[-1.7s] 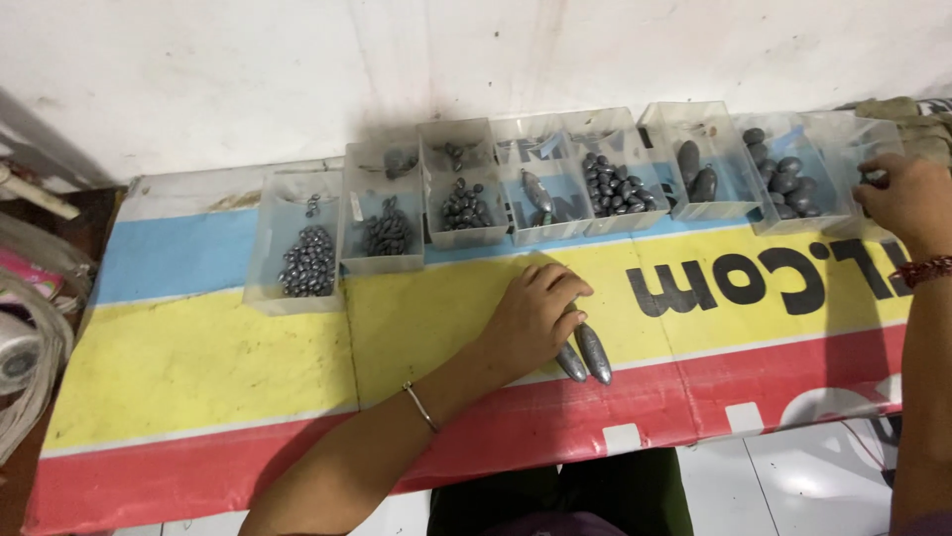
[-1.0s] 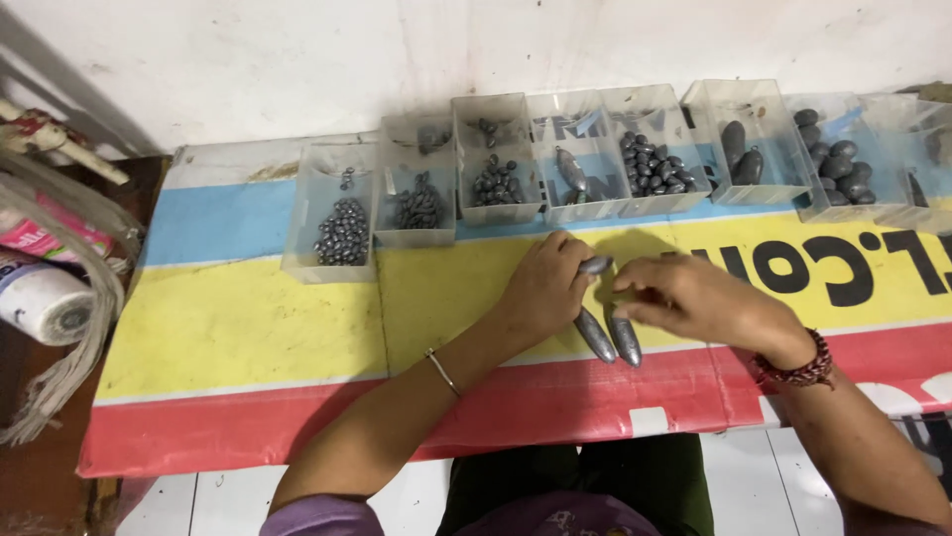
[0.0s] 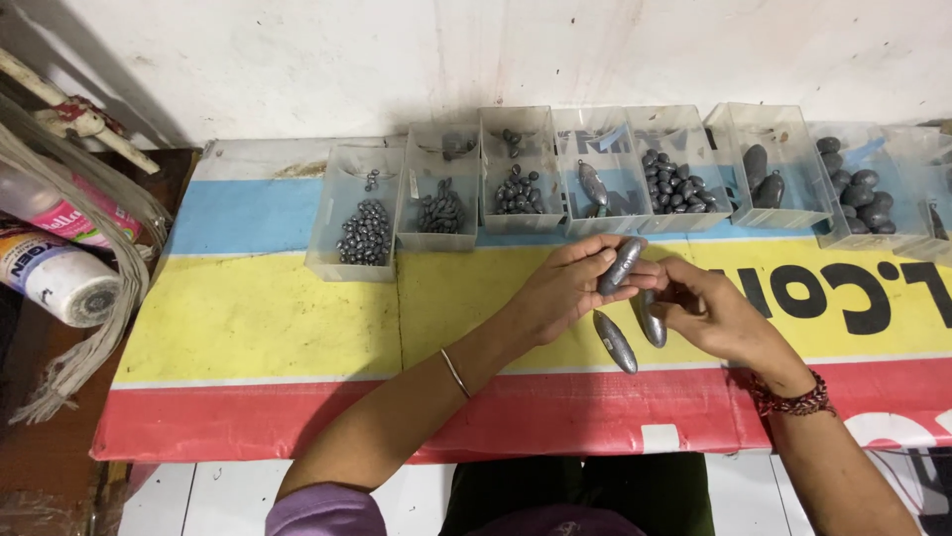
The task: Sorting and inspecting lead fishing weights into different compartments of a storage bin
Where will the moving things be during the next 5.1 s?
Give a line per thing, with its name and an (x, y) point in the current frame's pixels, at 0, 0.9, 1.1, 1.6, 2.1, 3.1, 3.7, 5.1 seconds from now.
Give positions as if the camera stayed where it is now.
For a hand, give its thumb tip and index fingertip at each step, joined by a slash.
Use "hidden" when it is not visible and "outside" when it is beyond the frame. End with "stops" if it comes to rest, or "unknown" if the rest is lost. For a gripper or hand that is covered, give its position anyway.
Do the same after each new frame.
smooth oval lead weight: (620, 265) (608, 271) (605, 273) (601, 263) (603, 269) (619, 266) (618, 274) (610, 271)
long lead weight with eyelet: (652, 317) (654, 307) (646, 308) (643, 292) (652, 280) (656, 271) (635, 278) (648, 282)
left hand: (613, 254)/(643, 246) (604, 257)/(622, 249) (601, 258)/(618, 249) (597, 254)/(609, 237) (599, 258)/(612, 240) (616, 260)/(634, 242) (616, 282)/(620, 250) (611, 291)/(607, 250)
right hand: (661, 311)/(647, 297) (664, 287)/(654, 280) (653, 295)/(641, 280) (627, 314)/(627, 275) (662, 292)/(648, 250) (656, 302)/(656, 246) (641, 299)/(632, 256) (647, 304)/(639, 274)

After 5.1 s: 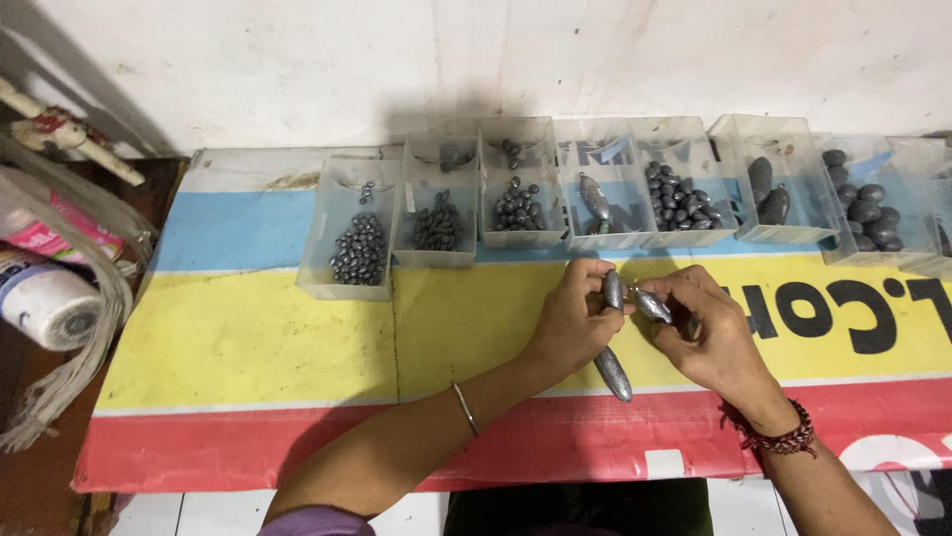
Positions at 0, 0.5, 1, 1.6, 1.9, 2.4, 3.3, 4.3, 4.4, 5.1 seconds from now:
smooth oval lead weight: (611, 290) (610, 289) (611, 289) (610, 297) (609, 296) (609, 297) (613, 298) (785, 312) (781, 315) (696, 334)
long lead weight with eyelet: (653, 307) (648, 305) (650, 305) (657, 306) (655, 302) (780, 206) (792, 179) stops
long lead weight with eyelet: (613, 374) (613, 374) (613, 374) (613, 374) (613, 374) (613, 374) (613, 374) (618, 376) (636, 366) (654, 322)
left hand: (613, 311)/(608, 268) (613, 311)/(610, 269) (622, 309)/(610, 271) (614, 310)/(608, 268) (613, 311)/(608, 267) (612, 308)/(606, 265) (612, 312)/(615, 274) (612, 375)/(621, 375) (629, 368)/(628, 369) (655, 345)/(667, 307)
right hand: (651, 325)/(642, 294) (655, 324)/(636, 299) (657, 320)/(637, 292) (666, 333)/(653, 296) (659, 329)/(648, 289) (769, 223)/(780, 193) (763, 245)/(747, 227) (796, 330)/(786, 296) (793, 338)/(780, 301) (708, 348)/(699, 316)

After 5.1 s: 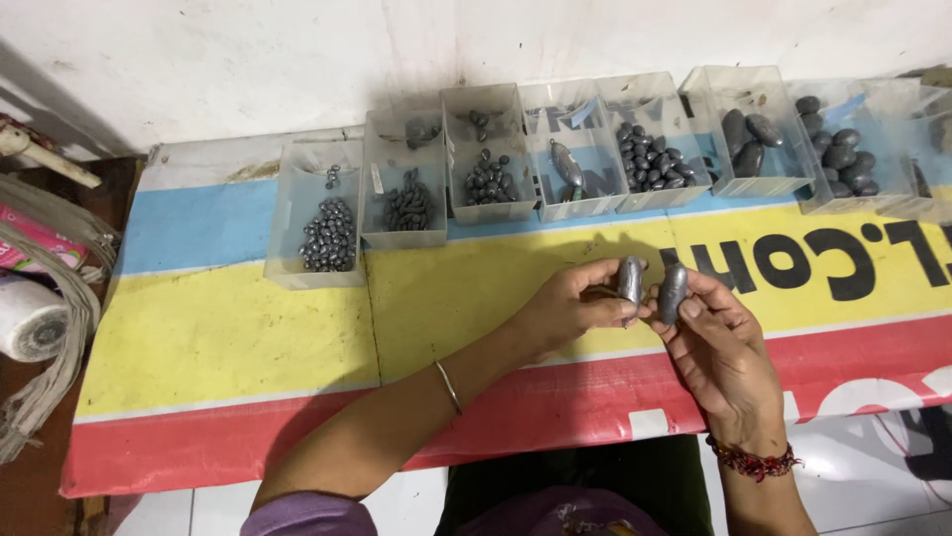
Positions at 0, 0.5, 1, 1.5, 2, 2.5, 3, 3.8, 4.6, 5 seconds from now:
smooth oval lead weight: (672, 293) (674, 293) (671, 298) (678, 304) (674, 305) (658, 315) (662, 312) (666, 307) (643, 319) (642, 320)
long lead weight with eyelet: (629, 284) (633, 286) (643, 290) (634, 293) (637, 282) (632, 282) (639, 290) (637, 285) (893, 165) (951, 99)
left hand: (631, 307)/(644, 269) (636, 322)/(640, 261) (638, 328)/(649, 268) (617, 299)/(634, 287) (627, 298)/(630, 264) (620, 292)/(641, 248) (624, 300)/(652, 260) (628, 296)/(636, 268) (619, 309)/(651, 303) (624, 319)/(647, 301)
right hand: (684, 306)/(674, 275) (685, 311)/(676, 277) (678, 319)/(678, 284) (686, 319)/(683, 284) (682, 321)/(680, 289) (663, 334)/(664, 296) (668, 332)/(668, 295) (633, 326)/(653, 290) (884, 190)/(890, 177) (938, 96)/(951, 112)

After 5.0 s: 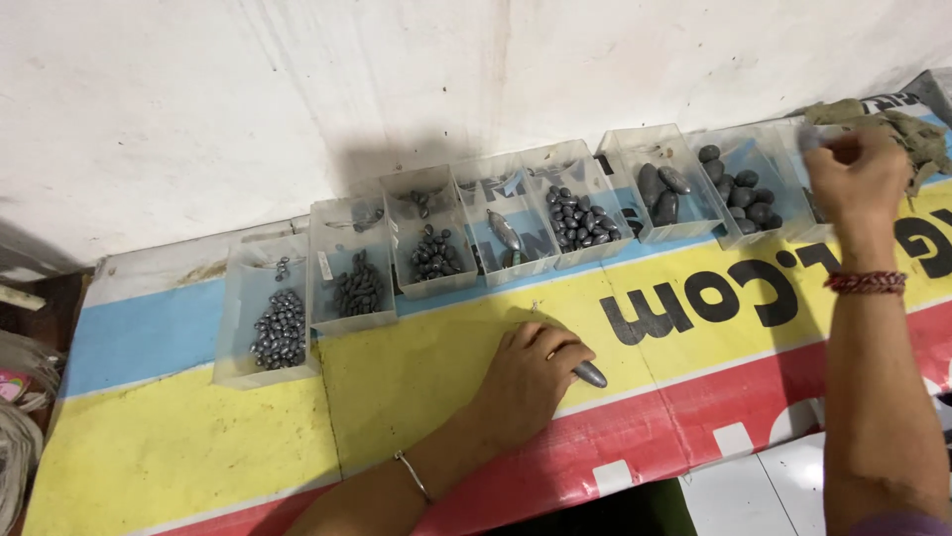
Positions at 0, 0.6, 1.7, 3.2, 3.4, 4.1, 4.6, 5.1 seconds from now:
smooth oval lead weight: (586, 372) (586, 367) (582, 361) hidden hidden (561, 190) (547, 208) (546, 211)
long lead weight with eyelet: (674, 179) (674, 179) (839, 182) (817, 194) (817, 194) hidden hidden hidden
long lead weight with eyelet: (811, 144) hidden hidden (799, 205) stops
left hand: (570, 373)/(587, 354) (577, 371)/(577, 356) (570, 376)/(573, 360) (591, 398)/(599, 384) (604, 408)/(609, 388) (802, 454)/(798, 434) (808, 447)/(789, 401) (772, 428)/(772, 405)
right hand: (803, 140)/(817, 152) (786, 161)/(786, 157) (830, 177)/(829, 175) unknown

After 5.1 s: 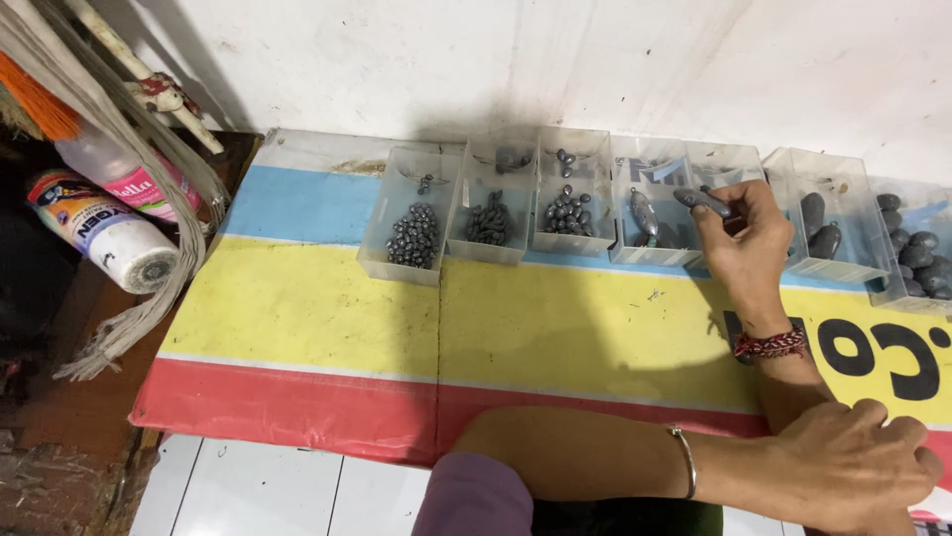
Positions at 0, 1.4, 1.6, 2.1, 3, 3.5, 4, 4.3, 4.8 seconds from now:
smooth oval lead weight: (704, 203) (637, 268) stops
long lead weight with eyelet: hidden outside outside outside (834, 313) (832, 316) (822, 327) (826, 326) (817, 325)
left hand: (890, 492)/(897, 469) (733, 338)/(739, 317) (723, 340)/(731, 320) (723, 345)/(730, 327) (793, 303)/(842, 282) (804, 310)/(840, 281) (810, 303)/(829, 295) (803, 309)/(847, 289) (812, 307)/(836, 291)
right hand: (703, 206)/(713, 204) outside outside outside (823, 339)/(872, 343) (856, 346)/(860, 323) (845, 348)/(838, 325) (846, 354)/(849, 330) (831, 360)/(828, 327)

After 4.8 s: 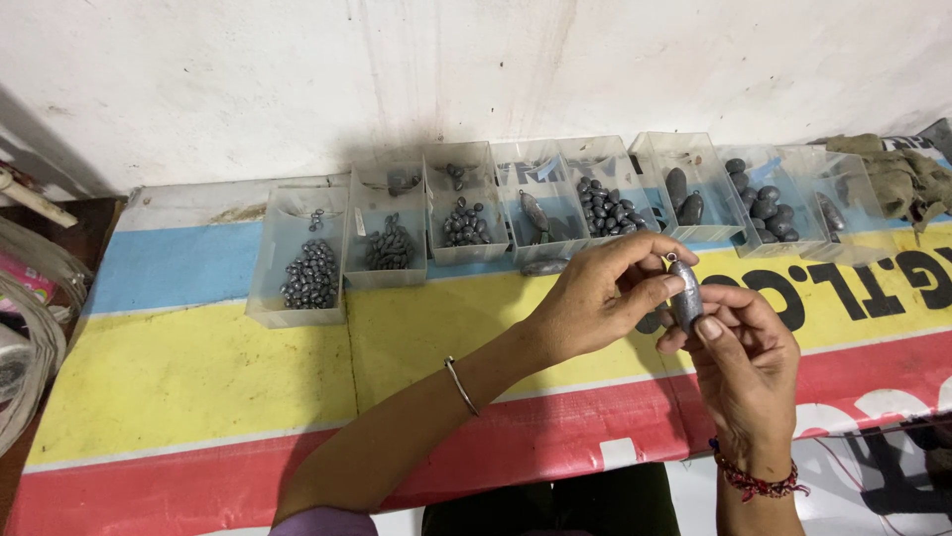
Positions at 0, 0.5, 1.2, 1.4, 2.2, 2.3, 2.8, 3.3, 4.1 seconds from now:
long lead weight with eyelet: (684, 295) (620, 231) (547, 201) stops
long lead weight with eyelet: (830, 213) (830, 213) (830, 213) (836, 211) (862, 201) (851, 199) (679, 289) (652, 284) (649, 287)
left hand: (675, 281)/(691, 262) (595, 238)/(623, 255) (609, 295)/(613, 283) (612, 304)/(617, 276) (559, 286)/(573, 267) (570, 302)/(588, 277) (652, 287)/(671, 259) (638, 275)/(646, 254) (637, 271)/(644, 250)
right hand: (703, 322)/(697, 293) (636, 233)/(639, 227) (653, 182)/(655, 174) (830, 168)/(819, 165) (859, 198)/(872, 193) (861, 211)/(866, 205) (689, 305)/(695, 279) (646, 312)/(666, 279) (639, 314)/(661, 289)

